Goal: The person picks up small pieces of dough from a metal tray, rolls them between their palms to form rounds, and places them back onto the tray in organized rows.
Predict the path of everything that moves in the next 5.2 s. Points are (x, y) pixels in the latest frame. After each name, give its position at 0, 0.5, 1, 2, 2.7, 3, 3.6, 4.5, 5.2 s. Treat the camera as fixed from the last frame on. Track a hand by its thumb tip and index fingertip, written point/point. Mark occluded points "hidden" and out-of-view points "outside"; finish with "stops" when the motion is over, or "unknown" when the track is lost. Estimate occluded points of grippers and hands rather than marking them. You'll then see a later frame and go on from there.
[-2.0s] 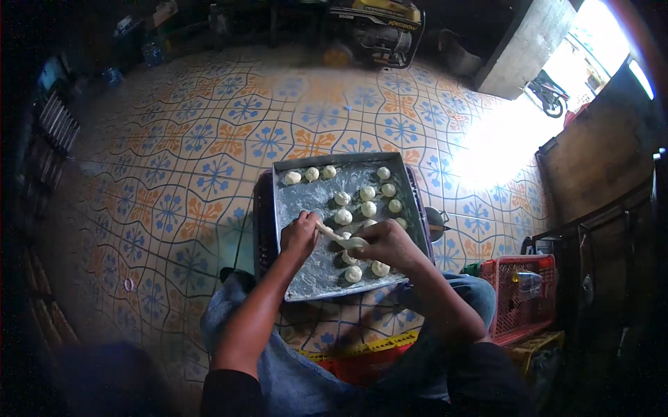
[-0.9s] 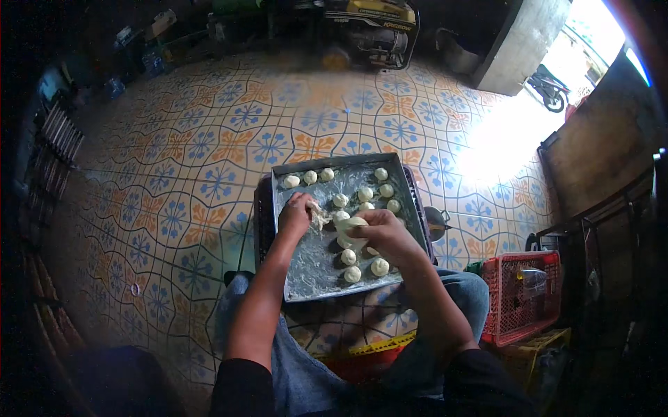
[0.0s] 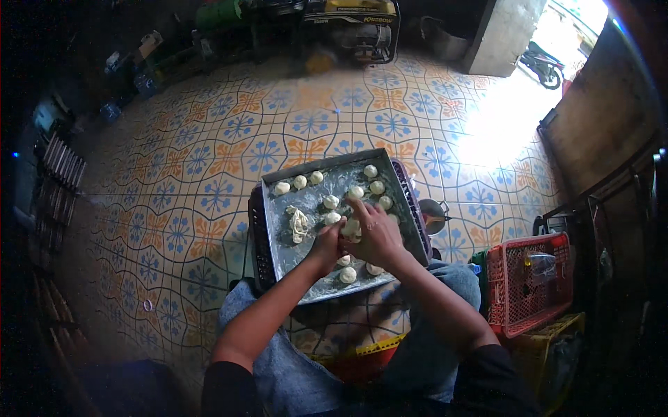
small dough ball: (351, 229) hidden hidden hidden hidden hidden hidden hidden (277, 236)
left hand: (343, 219)/(357, 223) (319, 210)/(324, 202) (357, 229)/(358, 206) (378, 212)/(366, 183) (362, 218)/(361, 198) (358, 223)/(350, 192) (322, 214)/(348, 204) (301, 233)/(290, 230) (289, 239)/(283, 232)
right hand: (347, 237)/(354, 207) (333, 228)/(323, 219) (346, 214)/(324, 213) (376, 199)/(335, 199) (357, 210)/(333, 202) (357, 207)/(343, 196) (324, 227)/(317, 214) (332, 223)/(337, 212) (293, 236)/(288, 228)

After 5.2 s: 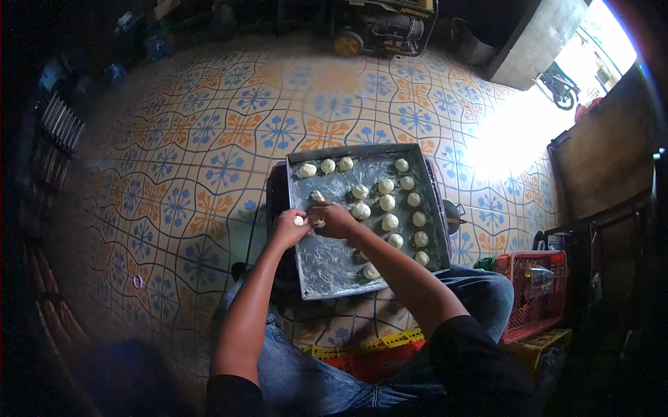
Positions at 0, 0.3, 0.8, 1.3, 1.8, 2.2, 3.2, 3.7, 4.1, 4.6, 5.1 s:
small dough ball: (299, 221) (303, 217) (284, 196) (304, 220) (286, 203) (292, 197) hidden hidden hidden hidden hidden
left hand: (312, 226)/(305, 217) (313, 219)/(307, 214) (297, 196)/(291, 194) (310, 220)/(305, 213) (295, 197)/(291, 200) (304, 188)/(305, 185) (391, 238)/(380, 195) (405, 269)/(410, 242) (324, 231)/(309, 210) (330, 231)/(325, 225) (327, 225)/(330, 229)
right hand: (316, 223)/(311, 214) (317, 225)/(317, 220) (324, 213)/(328, 212) (315, 216)/(313, 207) (317, 220)/(322, 216) (323, 198)/(317, 182) (377, 212)/(349, 197) (401, 239)/(388, 242) (420, 239)/(415, 249) (359, 240)/(355, 242) (328, 237)/(332, 238)

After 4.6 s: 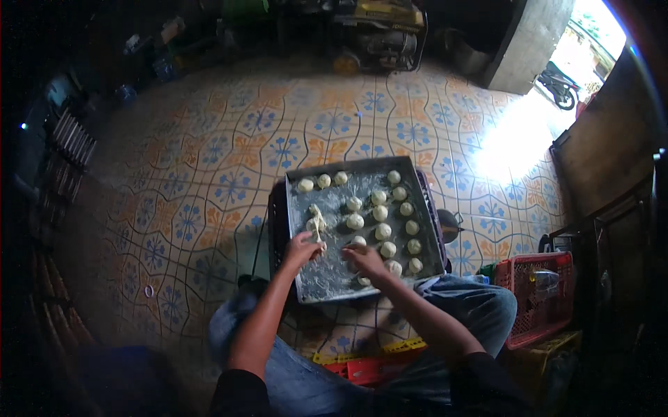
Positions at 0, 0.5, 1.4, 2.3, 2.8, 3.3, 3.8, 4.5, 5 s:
left hand: (324, 242)/(320, 237) (321, 237)/(324, 240) (338, 224)/(342, 218) (394, 241)/(386, 218) (370, 250)/(389, 240) (365, 302)/(364, 297) (338, 300)/(321, 287) (361, 311)/(366, 300) (390, 327)/(385, 300)
right hand: (350, 249)/(347, 251) (322, 248)/(327, 249) (371, 274)/(368, 268) (385, 224)/(369, 212) (355, 316)/(337, 283) (356, 305)/(360, 298) (420, 280)/(420, 278) (399, 286)/(395, 279) (376, 299)/(356, 289)

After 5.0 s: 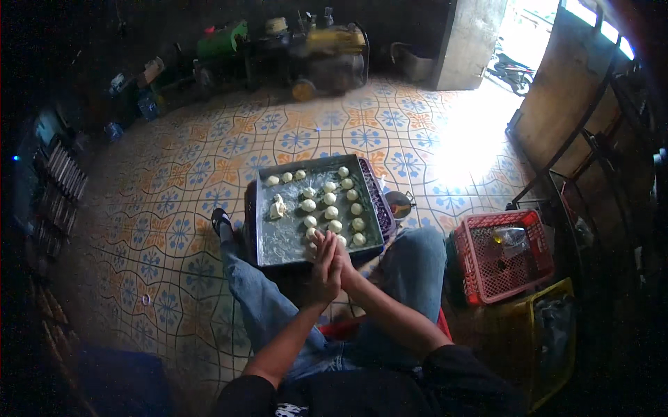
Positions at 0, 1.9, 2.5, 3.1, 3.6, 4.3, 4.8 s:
small dough ball: hidden hidden (321, 240) (335, 223) (322, 176) stops
left hand: (330, 257)/(325, 237) (286, 234)/(314, 219) (285, 228)/(312, 216) (265, 237)/(277, 237) (255, 243)/(265, 242) stops
right hand: (324, 247)/(309, 244) (299, 264)/(286, 239) (330, 216)/(316, 219) (331, 208)/(330, 212) (334, 164)/(333, 151) (329, 176)/(328, 172) (280, 226)/(274, 215)

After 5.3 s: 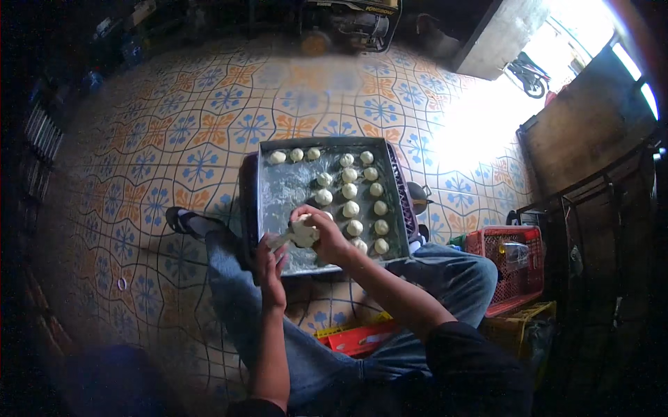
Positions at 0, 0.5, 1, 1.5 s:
ragged lump of dough: (302, 231) (353, 284) (360, 295) (371, 283)
left hand: (270, 254)/(270, 237) (343, 282)/(341, 264) (357, 289)/(349, 279) (345, 283)/(348, 287)
right hand: (302, 226)/(295, 220) (353, 264)/(342, 264) (359, 273)/(350, 273) (374, 252)/(379, 250)

